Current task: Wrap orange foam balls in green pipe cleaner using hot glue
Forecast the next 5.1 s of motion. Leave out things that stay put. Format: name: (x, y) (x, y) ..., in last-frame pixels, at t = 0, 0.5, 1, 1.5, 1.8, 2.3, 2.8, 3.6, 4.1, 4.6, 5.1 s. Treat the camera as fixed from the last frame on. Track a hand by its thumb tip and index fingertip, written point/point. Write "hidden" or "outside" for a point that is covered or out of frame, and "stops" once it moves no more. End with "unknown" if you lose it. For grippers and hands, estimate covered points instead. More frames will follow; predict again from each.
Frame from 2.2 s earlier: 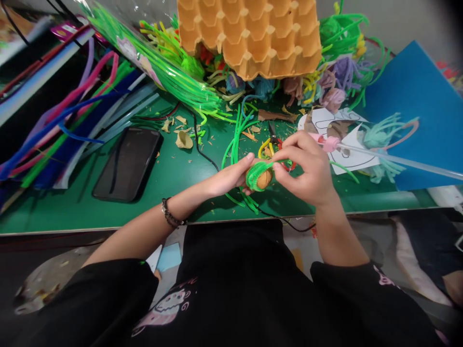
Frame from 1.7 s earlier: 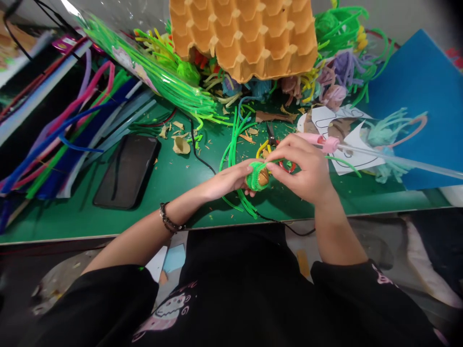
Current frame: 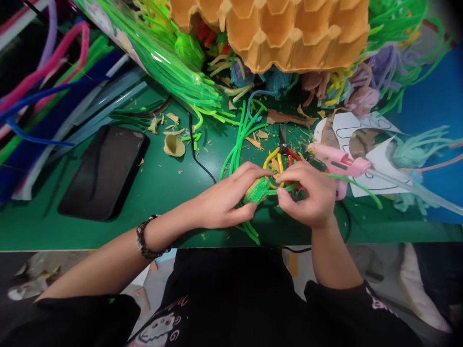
left hand: (253, 204)/(274, 177) (250, 201)/(272, 172) (260, 200)/(275, 186) (255, 201)/(275, 185) (254, 199)/(273, 181) (252, 195)/(271, 184) (248, 192)/(270, 181) (245, 158)/(251, 160) (233, 143)/(245, 173) (254, 169)/(268, 180) (253, 192)/(266, 188)
right hand: (275, 187)/(275, 186) (268, 188)/(278, 197) (270, 187)/(271, 191) (272, 186)/(266, 189) (270, 186)/(265, 188) (274, 181)/(266, 185) (274, 179)/(263, 185) (278, 177)/(271, 179) (277, 178)/(270, 180) (273, 181)/(265, 183) (269, 187)/(262, 187)

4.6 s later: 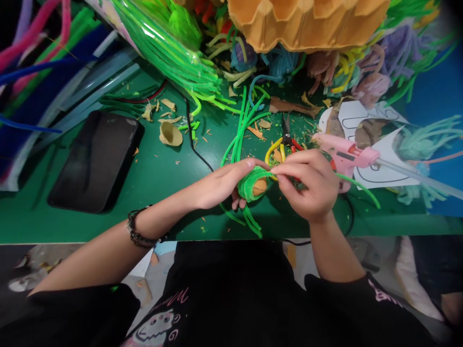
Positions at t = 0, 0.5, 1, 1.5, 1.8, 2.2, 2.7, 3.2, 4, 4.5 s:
orange ball wrapped in green pipe cleaner: (254, 184) (257, 181) (256, 180) (260, 184) (260, 186) (259, 188) (260, 181) (256, 167) (258, 166) (257, 149)
pink hot glue gun: (347, 155) (347, 155) (347, 155) (347, 155) (347, 155) (347, 155) (347, 155) (347, 155) (347, 155) (378, 151)
left hand: (258, 159)/(271, 171) (256, 183)/(269, 180) (257, 182)/(270, 178) (256, 187)/(273, 180) (261, 185)/(272, 183) (256, 186)/(273, 183) (257, 179)/(268, 176) (251, 173)/(265, 156) (254, 172)/(268, 147) (257, 160)/(259, 128)
right hand: (278, 171)/(270, 173) (273, 177)/(265, 177) (263, 180)/(265, 183) (270, 178)/(271, 181) (270, 179)/(271, 182) (268, 179)/(266, 180) (272, 170)/(272, 170) (254, 199)/(253, 203) (328, 177)/(353, 163) (345, 165)/(362, 157)

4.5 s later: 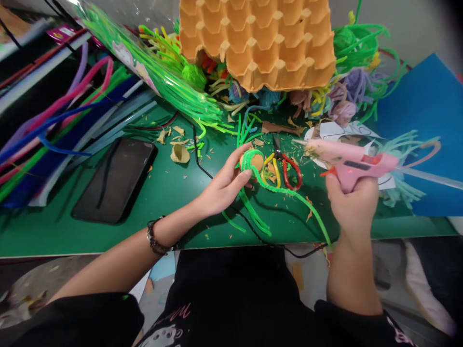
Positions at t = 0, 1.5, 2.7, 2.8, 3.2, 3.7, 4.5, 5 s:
pink hot glue gun: (349, 160) (331, 166) (332, 163) (332, 163) (332, 164) (332, 164) (330, 170) (329, 173)
right hand: (326, 173)/(340, 166) (311, 183)/(325, 193) (315, 181)/(326, 187) (316, 181)/(326, 186) (314, 180)/(324, 188) (311, 181)/(323, 188) (315, 189)/(327, 197) (317, 192)/(326, 198)

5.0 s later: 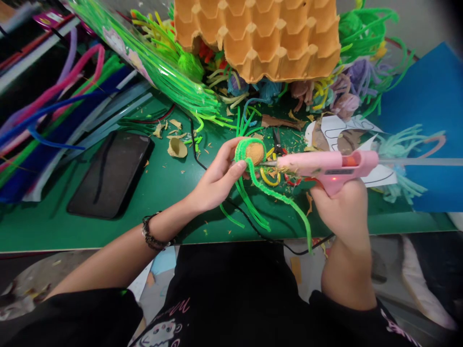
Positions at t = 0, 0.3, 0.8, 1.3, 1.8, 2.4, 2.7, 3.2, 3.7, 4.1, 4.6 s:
orange ball wrapped in green pipe cleaner: (250, 152) (251, 153) (253, 154) (252, 154) (254, 157) (254, 158) (253, 160) (248, 156) (250, 156) (252, 161) (251, 162)
pink hot glue gun: (331, 167) (331, 167) (332, 169) (331, 169) (337, 170) (342, 153) (332, 154) stops
left hand: (245, 163)/(251, 141) (246, 164)/(251, 144) (248, 165)/(252, 143) (247, 165)/(252, 143) (248, 163)/(257, 149) (253, 163)/(258, 149) (252, 163)/(257, 148) (250, 163)/(252, 143) (252, 168)/(253, 141) (256, 172)/(261, 144) (253, 174)/(257, 146)
right hand: (317, 187)/(327, 193) (316, 188)/(324, 193) (315, 188)/(325, 196) (312, 186)/(323, 198) (316, 184)/(328, 194) (325, 163)/(336, 148) (318, 165)/(325, 153) (333, 181)/(343, 180) (262, 194)/(268, 169) (273, 178)/(269, 176) (267, 175)/(263, 173)

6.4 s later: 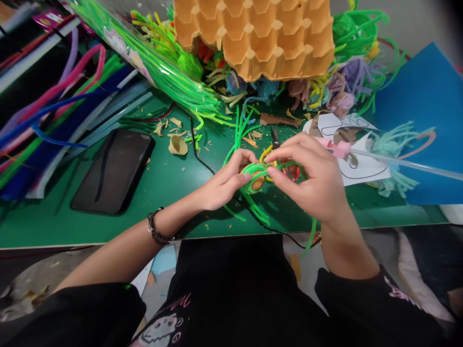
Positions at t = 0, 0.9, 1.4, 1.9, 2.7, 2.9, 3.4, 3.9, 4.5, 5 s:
orange ball wrapped in green pipe cleaner: (255, 178) (253, 177) (252, 177) (257, 186) (255, 183) (255, 184) (254, 184) (259, 199) (260, 199) (261, 190)
left hand: (251, 173)/(257, 165) (253, 186)/(268, 167) (252, 187)/(271, 168) (256, 187)/(272, 172) (248, 181)/(267, 172) (249, 182)/(268, 173) (249, 182)/(268, 173) (261, 183)/(281, 192) (259, 194)/(275, 193) (258, 188)/(273, 177)
right hand: (269, 166)/(264, 163) (259, 174)/(261, 179) (262, 172)/(261, 175) (267, 174)/(265, 177) (273, 172)/(263, 173) (277, 170)/(265, 174) (275, 172)/(262, 177) (272, 179)/(260, 183) (268, 185)/(257, 186) (273, 183)/(264, 183)

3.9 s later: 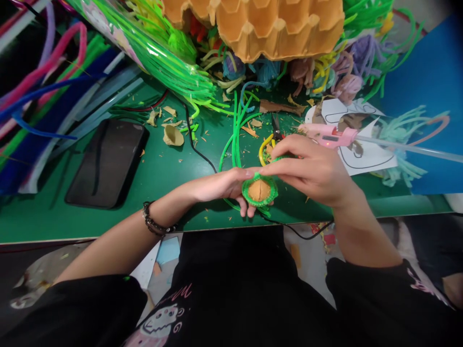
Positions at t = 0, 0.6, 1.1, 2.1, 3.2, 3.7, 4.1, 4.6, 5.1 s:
orange ball wrapped in green pipe cleaner: (259, 190) (260, 190) (261, 180) (261, 173) (256, 182) (255, 177) (255, 175) (260, 188) (258, 189)
left hand: (261, 173)/(283, 183) (260, 184)/(276, 184) (258, 179)/(274, 168) (254, 178)/(265, 164) (257, 177)/(275, 170) (255, 173)/(273, 167) (254, 172)/(269, 166) (263, 169)/(275, 179) (259, 183)/(275, 178)
right hand: (273, 169)/(260, 173) (269, 175)/(257, 176) (275, 173)/(265, 173) (283, 164)/(274, 162) (277, 173)/(266, 175) (276, 174)/(269, 181) (274, 174)/(266, 178) (275, 175)/(264, 176) (269, 180)/(262, 182)

